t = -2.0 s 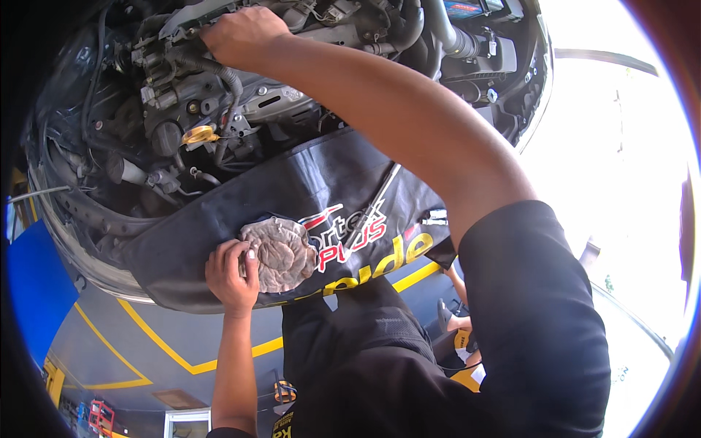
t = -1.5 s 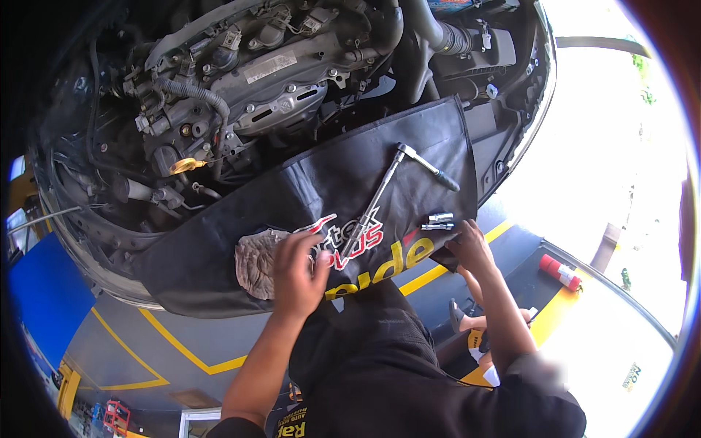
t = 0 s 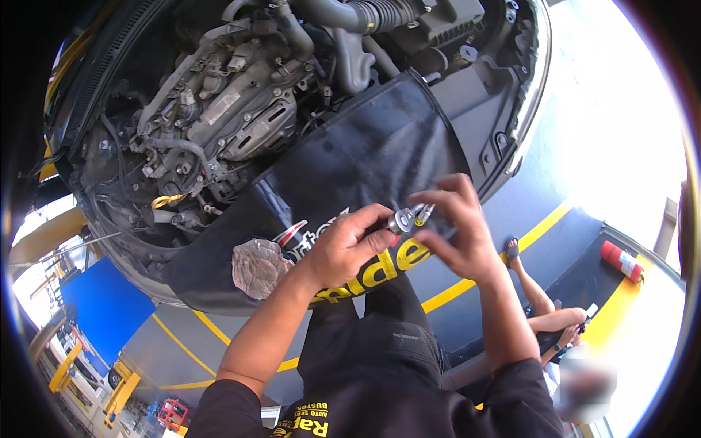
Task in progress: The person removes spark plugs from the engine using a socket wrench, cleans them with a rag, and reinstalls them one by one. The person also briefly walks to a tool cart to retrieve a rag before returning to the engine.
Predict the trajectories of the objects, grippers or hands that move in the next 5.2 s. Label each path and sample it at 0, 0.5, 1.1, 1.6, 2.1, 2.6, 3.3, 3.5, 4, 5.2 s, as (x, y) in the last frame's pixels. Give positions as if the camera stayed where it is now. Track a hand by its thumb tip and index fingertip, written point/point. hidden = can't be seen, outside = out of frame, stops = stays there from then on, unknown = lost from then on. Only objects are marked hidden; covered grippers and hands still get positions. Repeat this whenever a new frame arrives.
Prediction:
ratchet wrench with blue-green handle: (416, 214) (439, 187) (422, 187) (440, 174) (390, 177) (396, 196) (391, 200) (392, 199) (389, 204) (386, 203)
long chrome extension bar: (378, 229) (409, 188) (374, 246) stops
short chrome extension with socket: (431, 220) (429, 213) (391, 201) (246, 247) (156, 110) (165, 115) (178, 122) (176, 109) (174, 121) (172, 122)
left hand: (397, 232)/(396, 227) (417, 189)/(415, 181) (388, 199)/(394, 182) (290, 252)/(308, 224) (170, 105)/(165, 111) (178, 113)/(169, 114) (179, 118)/(172, 115) (170, 115)/(164, 111) stops
right hand: (422, 237)/(422, 202) (433, 190)/(439, 173) (428, 148)/(410, 151) (425, 136)/(408, 139) (352, 155)/(346, 162) (363, 165)/(357, 173) (360, 172)/(355, 179) (361, 172)/(355, 180) (361, 175)/(356, 182) (355, 177)/(351, 185)

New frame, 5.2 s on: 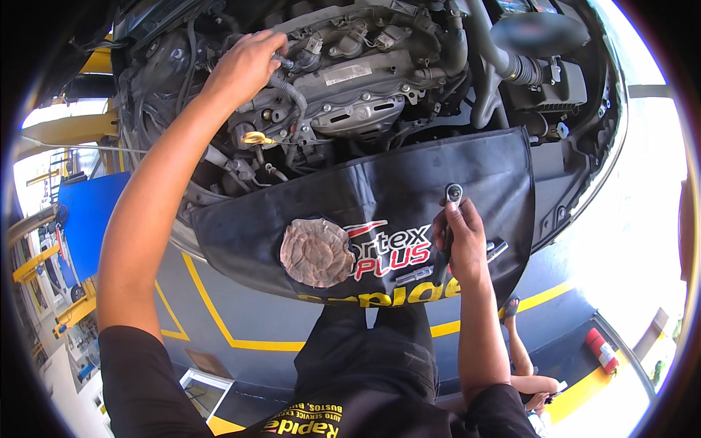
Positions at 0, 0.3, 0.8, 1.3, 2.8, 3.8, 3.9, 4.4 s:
ratchet wrench with blue-green handle: (449, 230) (440, 190) (334, 25) (336, 27) (314, 19) (270, 42) (326, 80) (517, 293)
short chrome extension with socket: (284, 61) (285, 61) (288, 51) (301, 52) (299, 48) (258, 51) hidden hidden
crumpled brownish rag: (317, 253) (317, 253) (317, 253) (317, 253) (317, 253) (317, 253) (317, 253) (409, 259)
left hand: (290, 51)/(281, 43) (287, 59)/(277, 49) (299, 62)/(289, 49) (309, 58)/(300, 50) (308, 55)/(298, 48) (266, 146)/(264, 128) (313, 244)/(307, 219) (399, 266)/(393, 243)
right hand: (451, 200)/(441, 205) (449, 158)/(428, 167) (280, 46)/(297, 32) (292, 46)/(315, 33) (298, 49)/(283, 31) (274, 58)/(276, 40) (254, 39)/(266, 21) (509, 241)/(506, 256)

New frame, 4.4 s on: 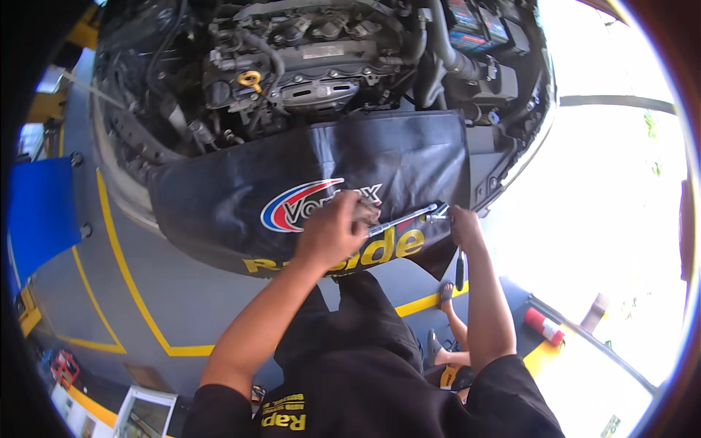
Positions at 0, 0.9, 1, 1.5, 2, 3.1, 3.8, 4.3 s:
ratchet wrench with blue-green handle: (460, 254) (201, 318) (151, 319) (63, 237) hidden hidden hidden hidden
long chrome extension bar: (403, 219) (153, 307) (113, 314) (46, 246) hidden hidden hidden hidden
chrome spark plug socket: (439, 212) (159, 335) (119, 339) (42, 253) hidden hidden hidden hidden
crumpled brownish rag: (363, 215) (189, 332) (153, 328) (69, 300) hidden hidden hidden hidden
left hand: (353, 222)/(348, 199) (196, 334)/(194, 313) (153, 332)/(153, 312) (59, 294)/(70, 288) unknown
right hand: (448, 207)/(446, 220) (167, 301)/(173, 299) (125, 308)/(131, 308) (49, 230)/(51, 231) unknown

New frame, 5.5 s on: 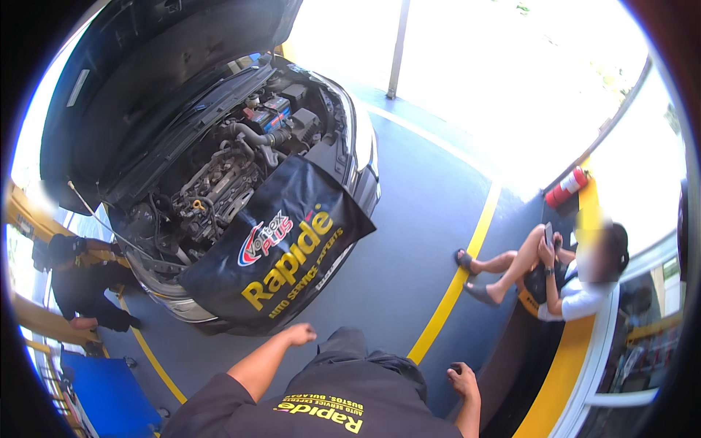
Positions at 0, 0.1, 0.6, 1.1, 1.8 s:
left hand: (315, 336)/(312, 335) (310, 347)/(304, 351) (386, 168)/(384, 171) (386, 174)/(389, 180) (363, 65)/(368, 73)
right hand: (449, 371)/(451, 366) (468, 327)/(467, 322) (482, 185)/(481, 188) (422, 62)/(420, 64) (329, 53)/(325, 55)

